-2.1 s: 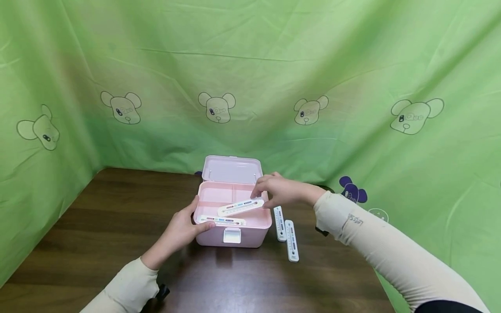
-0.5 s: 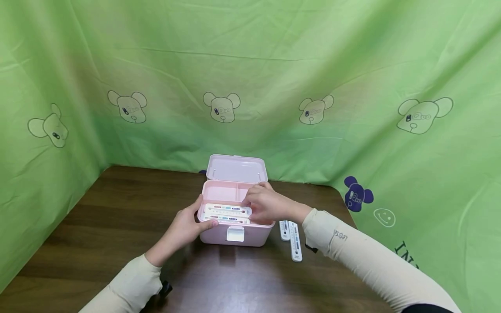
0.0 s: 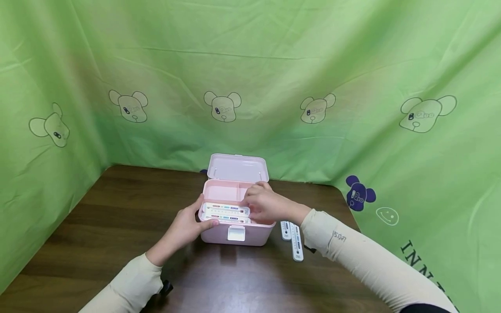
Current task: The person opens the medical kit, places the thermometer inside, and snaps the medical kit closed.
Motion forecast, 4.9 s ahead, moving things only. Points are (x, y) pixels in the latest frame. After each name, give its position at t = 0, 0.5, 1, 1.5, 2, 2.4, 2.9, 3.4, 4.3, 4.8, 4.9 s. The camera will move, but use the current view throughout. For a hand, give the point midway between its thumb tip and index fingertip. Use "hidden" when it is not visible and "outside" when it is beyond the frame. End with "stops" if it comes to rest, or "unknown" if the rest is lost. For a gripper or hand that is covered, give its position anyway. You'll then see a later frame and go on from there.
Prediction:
thermometer in white case: (297, 241) (297, 241) (297, 241) (297, 241) (297, 241) (298, 241) (298, 241) (299, 236) (309, 224) (309, 209) (309, 209)
right hand: (258, 211) (259, 212) (264, 208) (293, 210) (317, 229) (314, 243) (312, 254) (316, 250) (332, 234) (334, 219) (334, 217)

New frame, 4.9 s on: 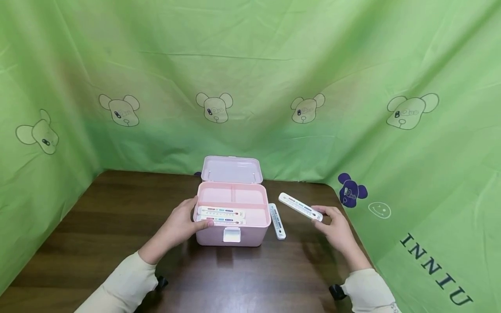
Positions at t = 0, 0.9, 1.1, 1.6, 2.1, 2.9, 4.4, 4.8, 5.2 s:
thermometer in white case: (301, 207) (285, 202) (279, 204) (263, 209) (256, 211) (239, 214) (222, 216) stops
right hand: (326, 214) (311, 205) (306, 204) (291, 207) (282, 208) (272, 210) (253, 218) stops

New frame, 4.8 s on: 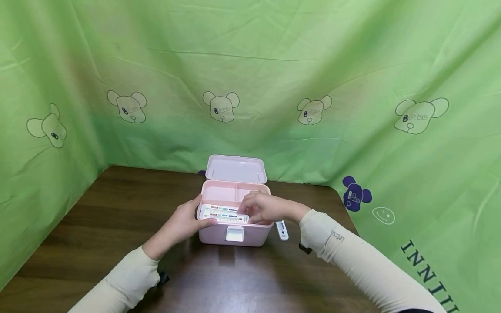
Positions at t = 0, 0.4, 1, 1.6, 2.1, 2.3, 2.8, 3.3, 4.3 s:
thermometer in white case: (282, 229) (282, 229) (282, 229) (282, 229) (282, 229) (282, 229) (282, 221) (283, 219) (299, 207)
right hand: (257, 220) (257, 220) (277, 197) (305, 206) (305, 223) (302, 227) (297, 232) (297, 233) (319, 218)

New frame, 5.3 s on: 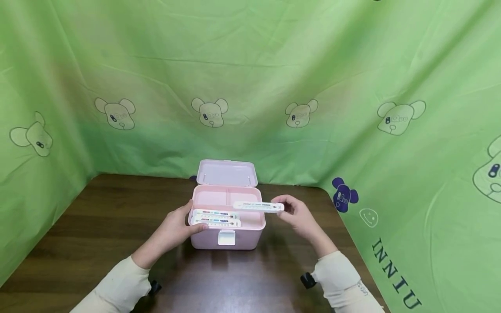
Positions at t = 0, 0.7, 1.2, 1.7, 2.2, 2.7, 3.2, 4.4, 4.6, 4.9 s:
thermometer in white case: (259, 207) (251, 207) (244, 208) (235, 209) (228, 210) (222, 211) (217, 213) stops
left hand: (213, 211) (213, 211) (214, 211) (213, 211) (213, 211) (213, 210) (214, 210) (210, 206) (207, 199) (205, 188)
right hand: (288, 208) (279, 203) (273, 205) (266, 208) (260, 209) (254, 212) (250, 214) (251, 208) (254, 204) (261, 197)

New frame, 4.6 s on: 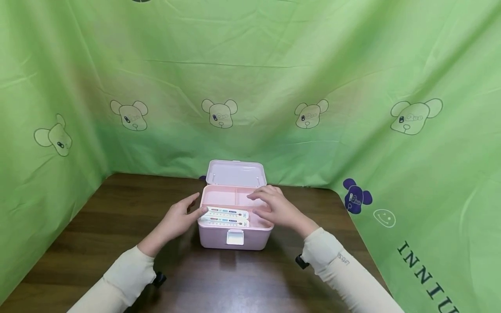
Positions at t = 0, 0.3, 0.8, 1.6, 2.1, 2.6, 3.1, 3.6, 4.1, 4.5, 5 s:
left hand: (216, 200) (214, 188) (218, 179) (219, 183) (220, 181) (221, 179) (220, 180) (219, 180) stops
right hand: (264, 204) (271, 198) (280, 187) (278, 187) (278, 186) (279, 184) (280, 184) (281, 184) (279, 185) (287, 182) (287, 187)

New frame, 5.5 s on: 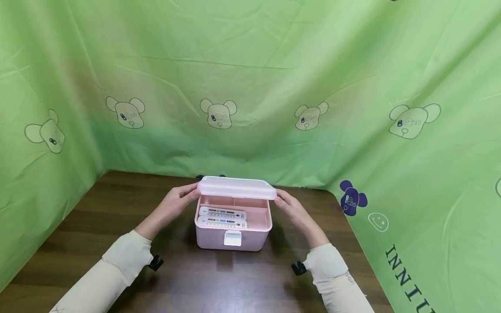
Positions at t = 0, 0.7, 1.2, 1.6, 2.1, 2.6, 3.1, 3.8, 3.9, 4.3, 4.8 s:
pink medical kit box: (234, 214) (234, 214) (234, 214) (233, 214) (234, 207) (236, 199) stops
left hand: (214, 187) (214, 199) (214, 206) (214, 211) (215, 206) (219, 197) (221, 195) stops
right hand: (286, 194) (285, 207) (284, 213) (282, 218) (281, 213) (281, 203) (281, 201) (279, 206) (277, 206) (257, 215) (245, 215)

